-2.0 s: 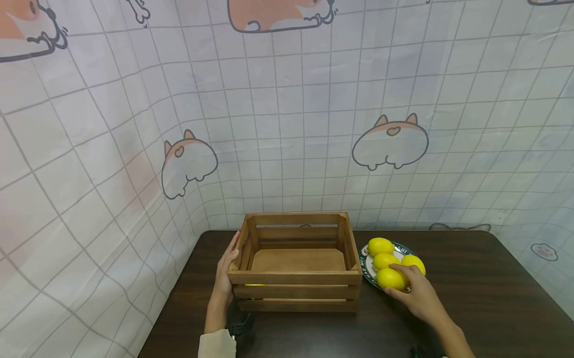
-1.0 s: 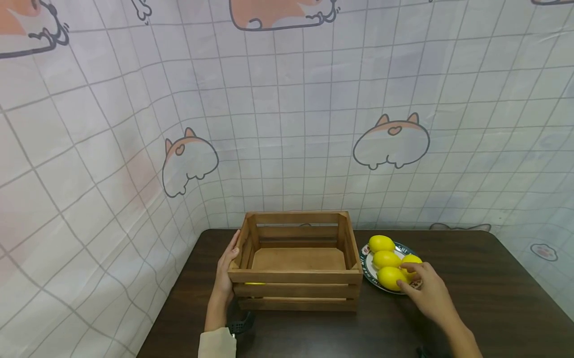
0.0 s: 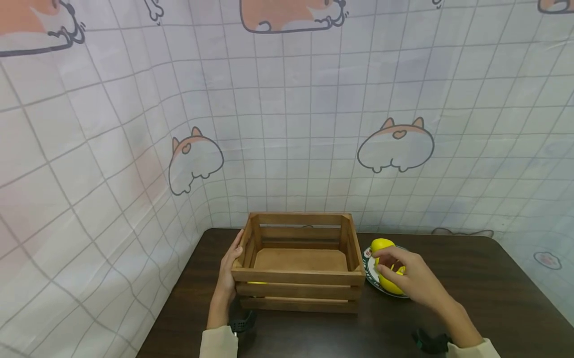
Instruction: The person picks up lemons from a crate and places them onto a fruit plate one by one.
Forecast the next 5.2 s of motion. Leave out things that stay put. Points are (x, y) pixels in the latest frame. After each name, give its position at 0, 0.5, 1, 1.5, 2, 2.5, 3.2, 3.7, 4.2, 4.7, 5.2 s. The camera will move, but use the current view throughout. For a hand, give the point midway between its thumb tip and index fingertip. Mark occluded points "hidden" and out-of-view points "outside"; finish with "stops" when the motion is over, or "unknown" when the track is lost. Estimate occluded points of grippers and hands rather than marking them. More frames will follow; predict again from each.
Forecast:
right hand: (370, 259) (349, 253) (320, 251) (297, 251) (280, 253) (276, 246) (275, 252) (271, 255) (266, 257) (263, 262) (260, 267)

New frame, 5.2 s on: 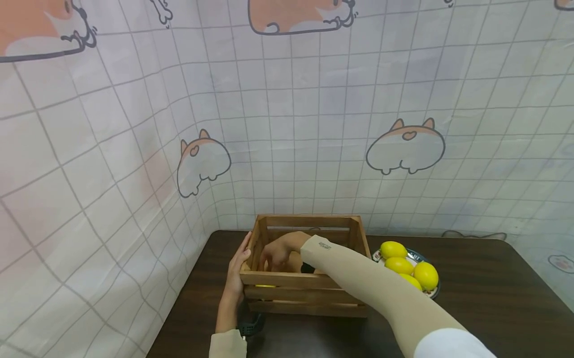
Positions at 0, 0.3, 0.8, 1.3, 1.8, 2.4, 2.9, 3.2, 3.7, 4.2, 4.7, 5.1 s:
yellow lemon: (265, 285) (265, 285) (266, 285) (267, 283) (278, 267) (286, 247) (308, 231) (326, 229) (357, 234) (388, 245) (413, 267) (432, 283)
right hand: (267, 270) (267, 272) (268, 279) (269, 276) (275, 266) (286, 248) (305, 231) (321, 229) (350, 232) (381, 241) (405, 261) (421, 274)

